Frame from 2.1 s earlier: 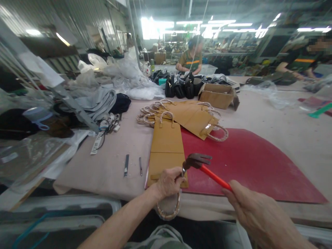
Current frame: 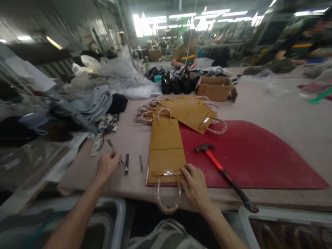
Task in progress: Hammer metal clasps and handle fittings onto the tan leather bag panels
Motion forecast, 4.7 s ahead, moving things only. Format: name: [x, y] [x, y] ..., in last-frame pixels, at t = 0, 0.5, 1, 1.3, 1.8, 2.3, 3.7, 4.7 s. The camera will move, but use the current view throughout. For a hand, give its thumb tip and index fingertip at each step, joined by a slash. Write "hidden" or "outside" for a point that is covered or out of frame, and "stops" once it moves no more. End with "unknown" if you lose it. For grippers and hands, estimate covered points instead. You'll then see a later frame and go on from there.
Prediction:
two-pronged metal punch: [115, 151] [116, 156] stops
flat dark metal chisel: [127, 163] [127, 163] [127, 163] [127, 163] [127, 163] [127, 163] [132, 164] [159, 168]
left hand: [119, 153]/[117, 161] [118, 159]/[117, 162] [159, 174]/[159, 175] [157, 176]/[159, 177] [151, 178]/[159, 180] [155, 178]/[163, 177] [134, 165]/[133, 165] [161, 171]/[164, 168]
right hand: [184, 179]/[180, 168] [183, 178]/[180, 167] [182, 175]/[178, 169] [180, 175]/[176, 175] [182, 178]/[178, 179] [177, 177]/[176, 170] [174, 178]/[174, 170] [173, 178]/[174, 170]

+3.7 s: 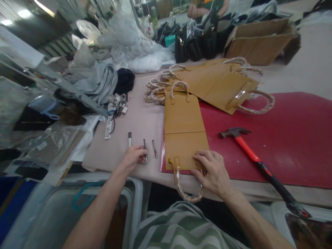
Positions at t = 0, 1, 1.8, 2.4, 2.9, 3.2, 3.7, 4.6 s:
claw hammer with red and black handle: [256, 158] [256, 158] [256, 158] [256, 158] [256, 158] [256, 158] [256, 158] [249, 153]
flat dark metal chisel: [145, 150] [176, 158] [177, 158] [177, 158] [176, 158] [176, 157] [177, 157] [180, 157]
left hand: [148, 151]/[147, 151] [179, 160]/[182, 157] [180, 160]/[182, 158] [180, 160]/[182, 158] [180, 160]/[182, 157] [179, 160]/[181, 157] [180, 159]/[182, 157] [183, 159]/[186, 157]
right hand: [193, 168]/[194, 159] [192, 168]/[193, 159] [192, 168]/[194, 159] [192, 168]/[194, 158] [193, 168]/[194, 158] [193, 168]/[194, 158] [194, 168]/[194, 158] [236, 159]/[239, 153]

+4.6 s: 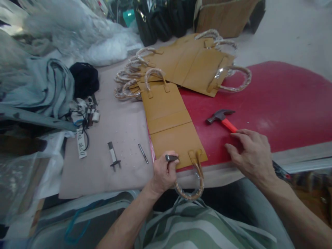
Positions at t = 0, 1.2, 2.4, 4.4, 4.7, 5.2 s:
claw hammer with red and black handle: [237, 133] [240, 138] [241, 139] [232, 175] [243, 147] [237, 139]
flat dark metal chisel: [172, 158] [171, 158] [172, 160] [177, 159] [178, 159] [175, 160]
right hand: [227, 143]/[228, 136] [236, 139]/[240, 136] [236, 140]/[241, 137] [236, 188]/[242, 181] [241, 154]/[252, 168] [200, 150]/[198, 141]

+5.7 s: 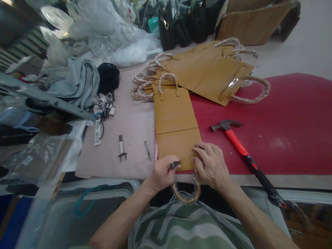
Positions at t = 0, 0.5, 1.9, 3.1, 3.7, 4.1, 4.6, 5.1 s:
claw hammer with red and black handle: [243, 152] [243, 152] [244, 151] hidden [238, 146] [244, 153] stops
flat dark metal chisel: [175, 165] [170, 156] [179, 157] [182, 158] [182, 159] [153, 141] [136, 142] [135, 145]
left hand: [177, 163]/[180, 162] [176, 160]/[178, 158] [182, 161]/[185, 159] [183, 162]/[186, 161] [183, 162]/[185, 160] [158, 143]/[158, 143] [142, 146]/[142, 147] [149, 145]/[148, 149]
right hand: [195, 157]/[193, 150] [196, 157]/[193, 151] [237, 153]/[238, 148] unknown

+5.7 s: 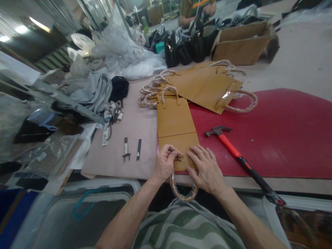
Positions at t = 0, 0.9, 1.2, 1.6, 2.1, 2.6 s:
claw hammer with red and black handle: [236, 154] [237, 156] [232, 160] [221, 180] [232, 177] [234, 162]
thin round metal punch: [175, 153] [179, 158] stops
left hand: [178, 150]/[175, 152] [181, 159]/[184, 160] stops
right hand: [189, 166]/[187, 153] [239, 160]/[243, 162] [225, 162]/[231, 167] [227, 182]/[238, 190] [226, 184]/[237, 193] [233, 166]/[241, 177]

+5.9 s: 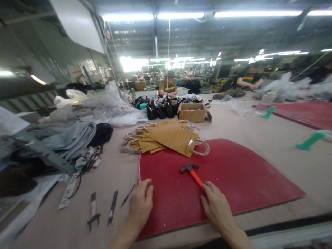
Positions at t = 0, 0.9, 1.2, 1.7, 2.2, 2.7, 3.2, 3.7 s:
tan leather bag panel with handles: [175, 138] [169, 133] [160, 159] [157, 178] stops
two-pronged metal punch: [94, 210] [94, 210] [94, 210] [94, 210] [94, 210] [91, 202] [96, 204] [129, 201]
left hand: [148, 188]/[151, 183] [190, 147]/[192, 134] [164, 206]/[170, 200] outside outside [104, 206]/[104, 203] [100, 207]/[95, 210] [137, 203]/[137, 199]
right hand: [206, 194]/[201, 185] [208, 195]/[205, 185] [204, 193]/[204, 185] [196, 194]/[197, 183] [166, 212]/[164, 196] [166, 212]/[164, 194] [165, 215]/[164, 196] [164, 215]/[164, 196]

